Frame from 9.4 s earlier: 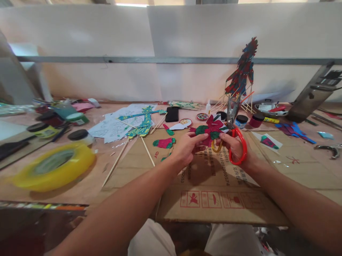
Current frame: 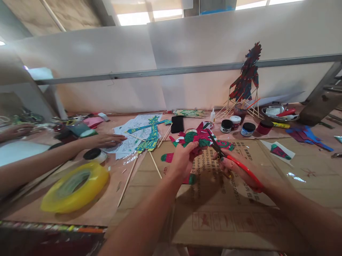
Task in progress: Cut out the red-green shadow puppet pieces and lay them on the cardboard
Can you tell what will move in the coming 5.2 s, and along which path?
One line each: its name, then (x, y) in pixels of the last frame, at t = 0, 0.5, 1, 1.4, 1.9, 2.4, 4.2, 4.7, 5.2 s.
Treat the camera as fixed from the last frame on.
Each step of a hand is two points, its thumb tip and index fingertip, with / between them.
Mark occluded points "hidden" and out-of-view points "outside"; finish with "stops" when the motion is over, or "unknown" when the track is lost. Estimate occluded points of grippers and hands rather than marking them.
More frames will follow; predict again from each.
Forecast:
left hand: (203, 142)/(196, 146) (208, 144)/(204, 144) (209, 142)/(203, 142) (209, 142)/(204, 143) (209, 142)/(205, 143) (208, 143)/(204, 142) (200, 140)/(193, 141) (206, 143)/(200, 144) (207, 143)/(203, 144)
right hand: (220, 160)/(213, 156) (220, 157)/(214, 161) (221, 155)/(215, 161) (219, 156)/(214, 160) (220, 157)/(211, 157) (221, 156)/(217, 163) (219, 156)/(216, 162) (219, 158)/(213, 160) (219, 158)/(213, 161)

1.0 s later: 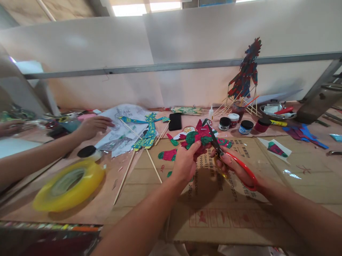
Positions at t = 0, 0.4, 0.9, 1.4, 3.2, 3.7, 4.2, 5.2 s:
spiky red-green puppet piece: (196, 137) (196, 138) (196, 137) (196, 137) (189, 133) (195, 135) stops
left hand: (206, 140)/(201, 140) (207, 140)/(202, 141) (207, 140)/(202, 141) (206, 140)/(201, 140) (198, 137)/(190, 139) (204, 141)/(198, 142) (205, 141)/(201, 142) (201, 138)/(194, 136)

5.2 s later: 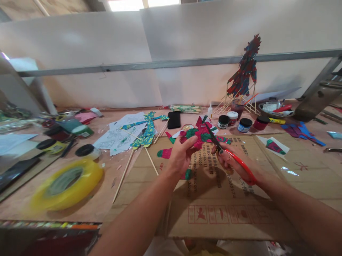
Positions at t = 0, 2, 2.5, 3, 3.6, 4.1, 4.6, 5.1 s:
spiky red-green puppet piece: (197, 134) (207, 148) (209, 148) (206, 147) (201, 147) (202, 147) (203, 147) (200, 139)
left hand: (200, 136)/(193, 134) (209, 143)/(201, 139) (210, 144)/(203, 141) (210, 143)/(201, 138) (208, 140)/(201, 137) (208, 140)/(201, 137) (210, 142)/(202, 138) (207, 143)/(195, 136)

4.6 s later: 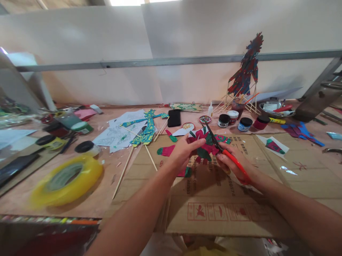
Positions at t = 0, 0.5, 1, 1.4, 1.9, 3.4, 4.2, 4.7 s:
spiky red-green puppet piece: (203, 145) (200, 138) (199, 135) (197, 134) (194, 134) (196, 135) (195, 141) (195, 142)
left hand: (210, 140)/(202, 137) (207, 141)/(195, 135) (203, 138)/(192, 132) (200, 137)/(190, 130) (198, 135)/(188, 129) (196, 136)/(190, 133) (200, 137)/(193, 136) (202, 138)/(194, 136)

